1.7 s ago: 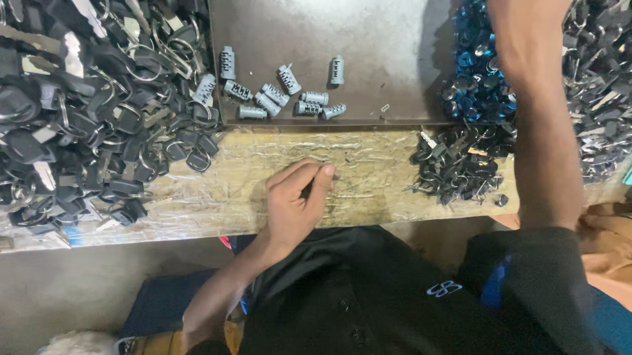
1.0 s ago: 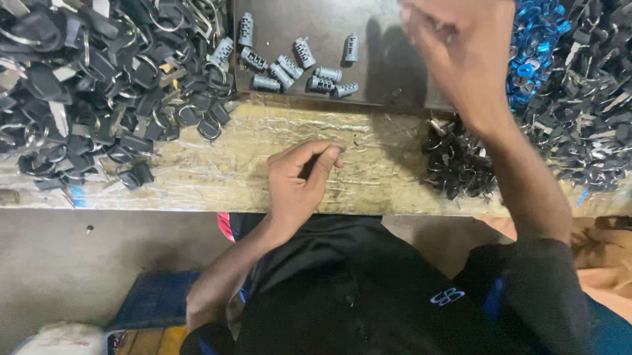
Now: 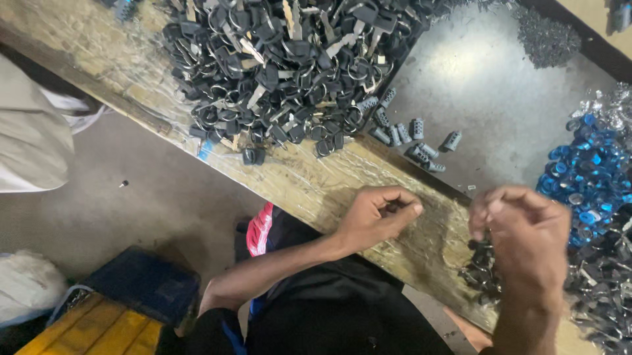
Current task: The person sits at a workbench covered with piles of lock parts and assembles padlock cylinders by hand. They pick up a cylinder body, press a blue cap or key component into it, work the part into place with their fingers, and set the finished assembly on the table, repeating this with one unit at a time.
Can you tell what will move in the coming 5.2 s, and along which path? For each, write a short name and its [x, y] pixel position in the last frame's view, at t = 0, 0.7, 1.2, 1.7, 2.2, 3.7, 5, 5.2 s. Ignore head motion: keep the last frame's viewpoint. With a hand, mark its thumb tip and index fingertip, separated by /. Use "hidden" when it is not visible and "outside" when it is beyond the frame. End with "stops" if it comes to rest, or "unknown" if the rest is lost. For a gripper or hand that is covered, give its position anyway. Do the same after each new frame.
grey lock cylinder: [451, 142] [451, 142] [451, 142] [451, 142] [451, 142] [492, 185] [434, 259] [443, 260]
left hand: [421, 213]/[421, 214] [438, 247]/[437, 243] [406, 221]/[403, 223] [404, 219]/[404, 220] [417, 243]/[425, 243] [406, 221]/[410, 228] [422, 247]/[418, 246] [431, 268]/[427, 252]
right hand: [491, 202]/[484, 201] [445, 253]/[438, 247] unknown

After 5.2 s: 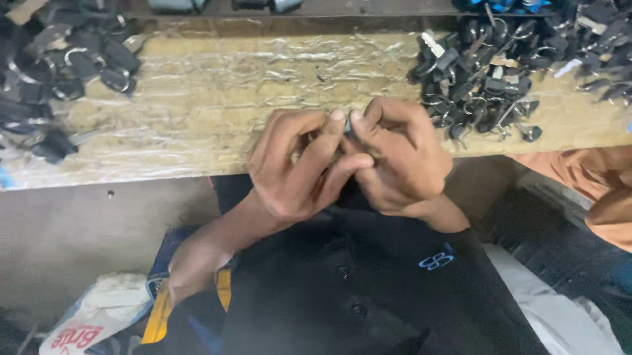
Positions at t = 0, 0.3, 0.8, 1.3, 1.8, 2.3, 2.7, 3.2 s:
grey lock cylinder: [348, 123] [309, 107] [304, 96] [311, 99] [349, 183] [334, 128] [307, 110] [316, 135]
blue lock cap: hidden hidden outside outside [356, 181] [339, 127] [317, 110] [325, 134]
black-headed key with ring: hidden hidden hidden hidden hidden hidden [534, 75] [353, 143]
left hand: [351, 135]/[336, 118] [303, 103]/[302, 94] [309, 104]/[307, 94] [316, 102]/[316, 96] [342, 171]/[340, 160] [336, 123]/[339, 114] [321, 117]/[320, 109] [328, 139]/[329, 118]
right hand: [340, 129]/[352, 110] [395, 82]/[408, 60] outside [432, 19]/[428, 6] [350, 186]/[360, 164] [433, 127]/[445, 101] [527, 79]/[536, 71] [367, 132]/[364, 125]

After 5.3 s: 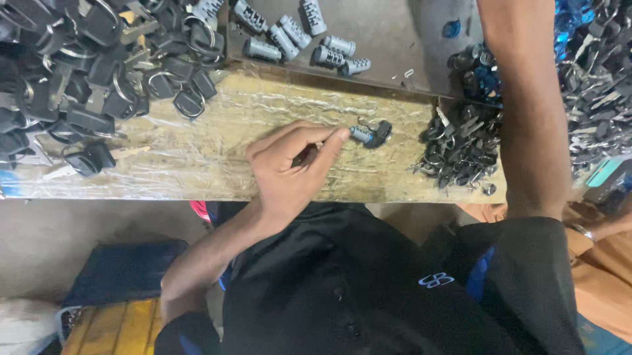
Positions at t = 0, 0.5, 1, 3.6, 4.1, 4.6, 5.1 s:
left hand: [342, 132]/[336, 130] [328, 128]/[327, 131] [334, 124]/[334, 127] [331, 128]/[332, 131] [358, 153]/[363, 149] [351, 161]/[360, 158] [348, 154]/[355, 151]

